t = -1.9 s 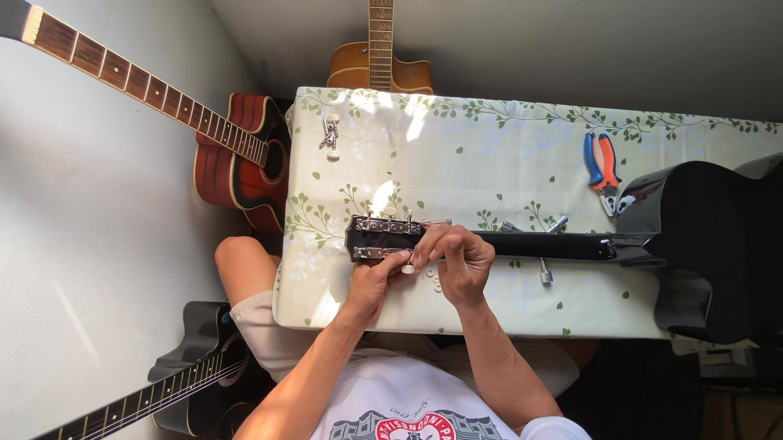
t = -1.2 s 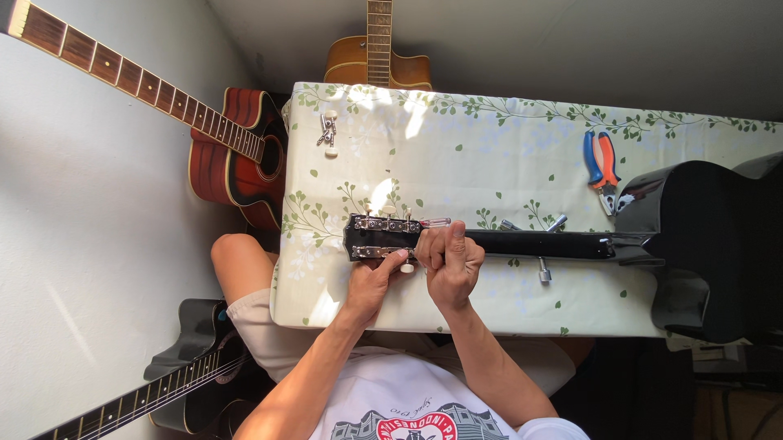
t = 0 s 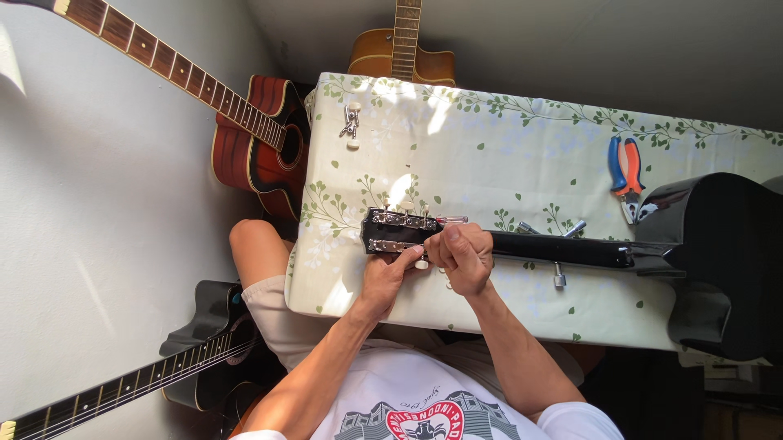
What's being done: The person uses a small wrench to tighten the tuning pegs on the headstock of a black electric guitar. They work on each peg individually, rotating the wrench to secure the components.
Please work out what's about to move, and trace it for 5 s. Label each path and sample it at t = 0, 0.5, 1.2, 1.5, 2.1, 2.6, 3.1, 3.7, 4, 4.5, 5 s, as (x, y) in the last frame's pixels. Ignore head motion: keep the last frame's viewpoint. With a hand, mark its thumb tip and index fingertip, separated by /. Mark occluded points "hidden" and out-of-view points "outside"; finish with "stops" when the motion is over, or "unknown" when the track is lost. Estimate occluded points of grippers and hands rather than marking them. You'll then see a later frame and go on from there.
small dark-handled screwdriver: hidden (436, 252) (451, 248) (456, 245) (451, 245) (450, 245) (448, 246) (448, 246) (448, 246) (451, 253) (451, 252)
left hand: (421, 246)/(420, 244) (426, 243)/(424, 239) (426, 242)/(425, 240) (425, 244)/(423, 242) (424, 241)/(423, 238) (417, 252)/(410, 243) (436, 248)/(397, 238) (415, 269)/(413, 258) (414, 264)/(428, 251) (393, 258)/(411, 203) (408, 285)/(403, 271)
right hand: (453, 229)/(459, 269) (464, 239)/(464, 247) (459, 250)/(464, 242) (463, 245)/(470, 234) (457, 248)/(463, 238) (457, 244)/(464, 236) (454, 249)/(461, 243) (452, 248)/(457, 241) (452, 248)/(455, 242) (455, 255)/(458, 249) (454, 256)/(463, 253)

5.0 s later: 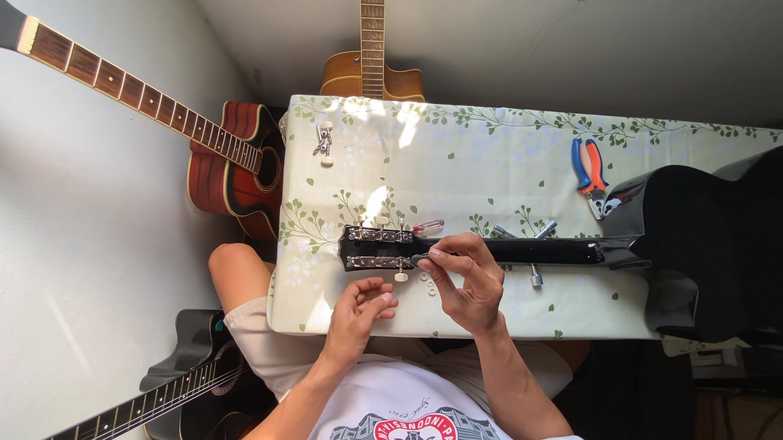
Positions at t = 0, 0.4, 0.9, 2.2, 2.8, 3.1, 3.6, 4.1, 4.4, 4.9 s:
left hand: (386, 295)/(381, 283) (401, 262)/(400, 259) (410, 265)/(400, 254) (411, 261)/(387, 258) stops

